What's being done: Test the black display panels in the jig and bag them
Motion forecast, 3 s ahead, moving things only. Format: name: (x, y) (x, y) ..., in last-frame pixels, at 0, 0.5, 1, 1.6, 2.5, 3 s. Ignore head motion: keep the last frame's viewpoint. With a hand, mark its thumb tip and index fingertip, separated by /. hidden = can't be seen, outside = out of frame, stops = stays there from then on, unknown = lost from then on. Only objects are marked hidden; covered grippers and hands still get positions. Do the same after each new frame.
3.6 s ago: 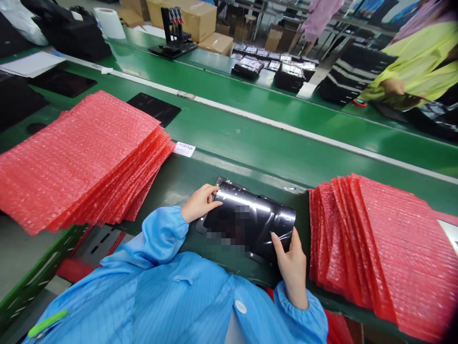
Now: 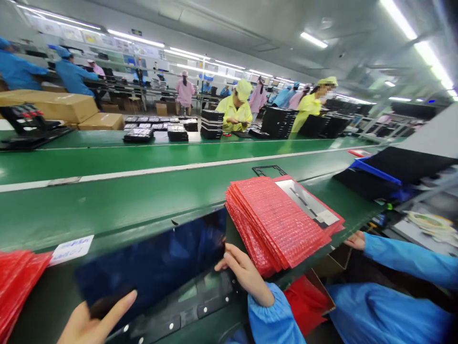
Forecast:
black display panel: (157, 265) (155, 223) (154, 196) (140, 201) stops
red bubble wrap bag: (276, 216) (276, 216) (276, 216) (266, 212) (124, 281) hidden
right hand: (224, 254)/(217, 247) (253, 277)/(244, 269) (306, 219)/(298, 221) (272, 210)/(278, 203) (212, 249)/(209, 227) (214, 243)/(215, 222)

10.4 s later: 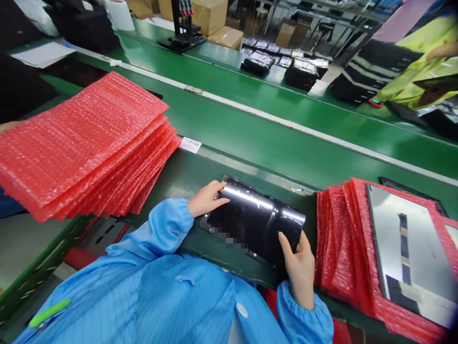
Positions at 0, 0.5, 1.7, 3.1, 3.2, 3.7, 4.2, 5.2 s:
black display panel: (254, 221) (254, 221) (260, 217) (302, 238) (272, 219) (269, 210) (315, 193) (241, 122)
right hand: (281, 233)/(291, 222) (280, 234)/(291, 223) (280, 235)/(287, 217) (306, 227)/(315, 212) (310, 231)/(322, 216) (303, 251)/(292, 229) (327, 262)/(317, 241) (446, 292)/outside

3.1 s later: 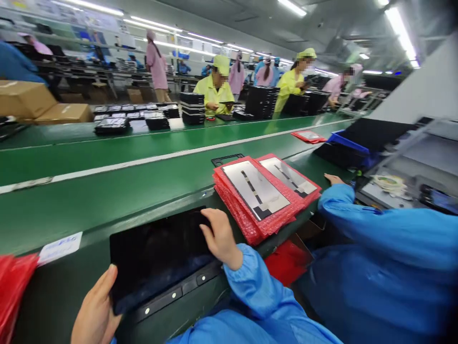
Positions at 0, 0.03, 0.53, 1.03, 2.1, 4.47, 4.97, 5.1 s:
black display panel: (163, 256) (161, 254) (156, 249) (153, 219) (55, 217) stops
black display panel: (254, 188) (254, 188) (254, 188) (254, 188) (254, 187) (176, 215) stops
black plastic frame: (228, 160) (228, 160) (228, 160) (228, 160) (228, 160) hidden hidden (152, 189)
right hand: (203, 227)/(200, 213) (208, 226)/(206, 211) (211, 245)/(203, 235) (226, 236)/(218, 227) (273, 195)/(284, 197) (211, 209)/(205, 208) stops

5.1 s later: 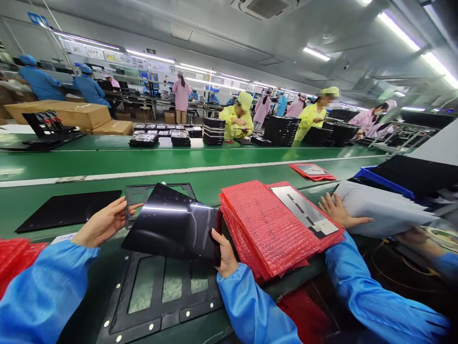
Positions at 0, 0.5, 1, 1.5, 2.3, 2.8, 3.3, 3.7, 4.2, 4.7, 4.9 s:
black display panel: (174, 226) (204, 205) (190, 233) (170, 271) (174, 275) (174, 276) (176, 275) (168, 278) (169, 277) (166, 279) (165, 279)
black plastic frame: (159, 199) (169, 276) (172, 278) hidden hidden hidden hidden hidden hidden hidden hidden
left hand: (133, 200)/(138, 195) (117, 278)/(124, 260) (127, 269)/(132, 255) (126, 270)/(134, 247) (135, 277)/(137, 259) (135, 280)/(135, 261) (135, 281)/(133, 262) (133, 278)/(135, 264) (137, 308)/(136, 264) (140, 289)/(133, 262) (131, 280)/(130, 258)
right hand: (212, 231)/(207, 227) (226, 226)/(221, 225) unknown

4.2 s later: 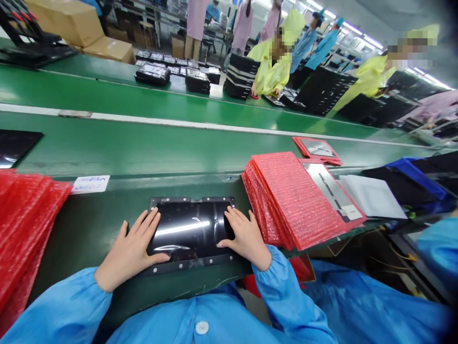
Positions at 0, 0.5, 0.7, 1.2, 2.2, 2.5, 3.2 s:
black display panel: (192, 230) (190, 232) (190, 233) (186, 226) (166, 217) (178, 166) hidden
left hand: (165, 250)/(160, 215) (167, 237)/(158, 213) (159, 230)/(154, 210) (138, 217)/(137, 201) unknown
right hand: (218, 243)/(225, 214) (180, 221)/(185, 206) (186, 213)/(189, 205) (232, 216)/(237, 201) (235, 234)/(236, 210) (257, 257)/(250, 234) (329, 233)/(316, 223)

